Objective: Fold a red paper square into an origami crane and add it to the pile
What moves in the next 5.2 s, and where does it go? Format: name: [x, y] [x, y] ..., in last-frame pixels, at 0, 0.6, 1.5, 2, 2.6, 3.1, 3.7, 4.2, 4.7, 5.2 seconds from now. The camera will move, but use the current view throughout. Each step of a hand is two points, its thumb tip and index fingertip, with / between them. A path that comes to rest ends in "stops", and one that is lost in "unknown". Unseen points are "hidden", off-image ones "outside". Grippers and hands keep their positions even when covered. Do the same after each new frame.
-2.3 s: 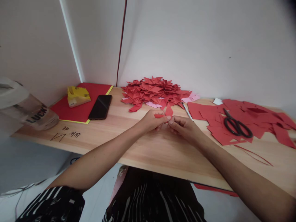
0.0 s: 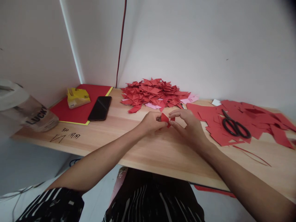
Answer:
partly folded red paper crane: [165, 119] [169, 120] [169, 122] [169, 122] [168, 124] [167, 125] [168, 124] [168, 124] [168, 123] [171, 123]
left hand: [168, 124]/[167, 125] [169, 121]/[166, 127] [165, 121]/[168, 124] [167, 119]/[166, 125] [167, 121]/[166, 124] [168, 121]/[166, 124] [166, 120]/[166, 123] [166, 122]/[167, 121] [166, 118]/[167, 121] [173, 121]/[171, 125]

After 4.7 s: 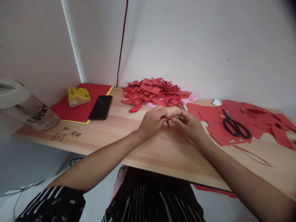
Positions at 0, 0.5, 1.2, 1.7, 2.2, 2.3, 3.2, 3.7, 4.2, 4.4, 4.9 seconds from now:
partly folded red paper crane: [168, 123] [171, 123] [169, 117] [169, 117] [169, 116] [169, 116] [169, 116] [169, 116] [170, 113] stops
left hand: [166, 117]/[168, 121] [173, 120]/[172, 124] [170, 119]/[167, 120] [169, 117]/[167, 119] [168, 117]/[167, 118] [168, 116]/[167, 118] [169, 118]/[166, 120] [167, 118]/[165, 120] [171, 118]/[167, 120] [169, 119]/[167, 120] [167, 120]/[166, 116]
right hand: [171, 119]/[171, 118] [171, 118]/[172, 118] [172, 117]/[174, 118] [172, 117]/[174, 117] [171, 119]/[171, 120] [171, 119]/[172, 120] [171, 118]/[175, 116] [169, 120]/[171, 121] [170, 119]/[173, 120] [169, 120]/[172, 124] [169, 120]/[172, 124]

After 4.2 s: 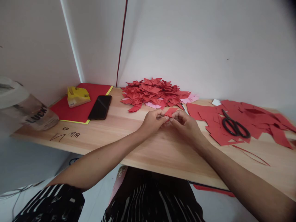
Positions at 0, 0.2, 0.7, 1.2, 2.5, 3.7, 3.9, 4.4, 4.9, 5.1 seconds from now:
left hand: [171, 118]/[166, 120] [169, 119]/[167, 120] [166, 120]/[165, 116] [165, 121]/[167, 114] [165, 120]/[163, 113] [168, 121]/[167, 116] [170, 119]/[167, 118] [168, 119]/[165, 118] stops

